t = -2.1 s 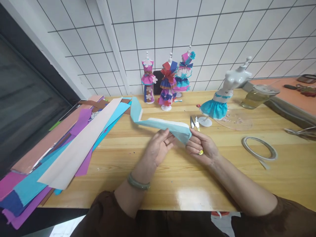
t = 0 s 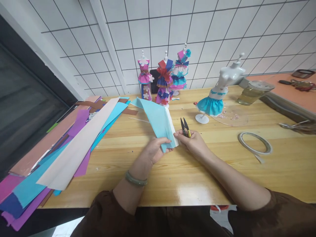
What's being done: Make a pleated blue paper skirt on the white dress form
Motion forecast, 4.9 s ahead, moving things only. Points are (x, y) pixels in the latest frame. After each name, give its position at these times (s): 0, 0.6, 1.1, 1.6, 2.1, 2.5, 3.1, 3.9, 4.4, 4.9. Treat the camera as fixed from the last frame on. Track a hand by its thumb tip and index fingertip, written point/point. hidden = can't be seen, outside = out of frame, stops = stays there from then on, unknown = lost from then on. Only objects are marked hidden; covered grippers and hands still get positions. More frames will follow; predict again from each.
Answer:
light blue crepe paper strip: (158, 120) (151, 121) (150, 121) (145, 120) (145, 120) (146, 120) stops
yellow-handled thread snips: (186, 131) (185, 131) (183, 133) (177, 139) (176, 141) (175, 140) stops
left hand: (173, 141)/(174, 135) (172, 133)/(169, 132) (172, 135)/(168, 133) (166, 131)/(161, 129) (167, 131)/(162, 129) (169, 133)/(165, 130) stops
right hand: (173, 134)/(176, 138) (175, 132)/(173, 136) (171, 138)/(173, 141) (176, 132)/(172, 143) (174, 134)/(171, 145) stops

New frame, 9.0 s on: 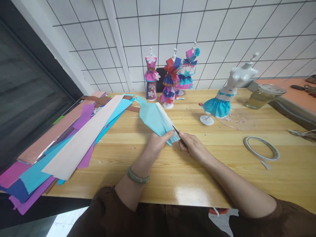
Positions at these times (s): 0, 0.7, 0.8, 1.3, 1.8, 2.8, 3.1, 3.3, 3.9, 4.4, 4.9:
left hand: (175, 131)/(173, 128) (177, 132)/(174, 129) (176, 132)/(174, 129) (172, 127)/(168, 126) (175, 130)/(171, 127) (176, 130)/(173, 127) (176, 130)/(172, 127) (176, 131)/(172, 127) (171, 126)/(164, 121) (174, 129)/(169, 125) (175, 129)/(170, 125)

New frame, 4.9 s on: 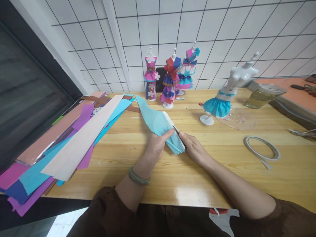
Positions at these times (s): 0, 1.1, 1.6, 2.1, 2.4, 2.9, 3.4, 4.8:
left hand: (176, 129)/(170, 125) (175, 129)/(170, 124) (168, 126)/(165, 122) (172, 128)/(166, 124) (173, 128)/(167, 124) (177, 131)/(171, 127) (177, 131)/(172, 128) (172, 128)/(170, 126)
right hand: (179, 132)/(183, 146) (179, 131)/(181, 144) (177, 133)/(180, 146) (177, 134)/(180, 146) (178, 133)/(180, 146) (178, 132)/(176, 143) stops

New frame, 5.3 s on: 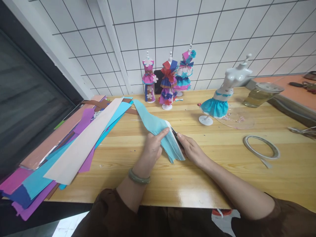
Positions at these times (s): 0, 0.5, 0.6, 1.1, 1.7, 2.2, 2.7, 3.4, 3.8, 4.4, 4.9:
light blue crepe paper strip: (159, 126) (159, 128) (160, 128) (161, 128) (161, 129) (161, 128) (162, 129) (162, 129) (163, 132) (161, 137) (160, 137)
left hand: (170, 129)/(167, 127) (173, 129)/(168, 126) (174, 130)/(169, 128) (175, 130)/(171, 129) (176, 131)/(171, 128) (176, 131)/(170, 127) (176, 131)/(171, 128) (176, 131)/(171, 128) (162, 123)/(168, 124) (164, 128)/(163, 125) (160, 126)/(160, 126)
right hand: (177, 134)/(178, 146) (176, 133)/(176, 145) (177, 133)/(177, 145) (177, 133)/(176, 144) (177, 133)/(172, 142) (177, 132)/(175, 144) (177, 132)/(176, 143) (178, 132)/(177, 144) (178, 132)/(178, 144) (175, 137)/(177, 149) (174, 138)/(175, 147)

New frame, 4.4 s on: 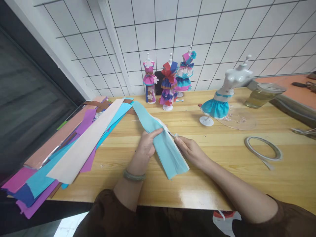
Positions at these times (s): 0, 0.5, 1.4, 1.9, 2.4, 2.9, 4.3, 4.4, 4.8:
light blue crepe paper strip: (161, 138) (160, 137) (161, 138) (163, 138) (166, 135) (167, 136) (168, 136) (168, 135) (167, 139)
left hand: (165, 128)/(163, 126) (160, 126)/(161, 127) (165, 127)/(163, 127) (168, 130)/(164, 127) (175, 134)/(171, 129) (175, 134)/(171, 129) (176, 134)/(172, 129) (176, 134)/(172, 129) (171, 130)/(170, 129)

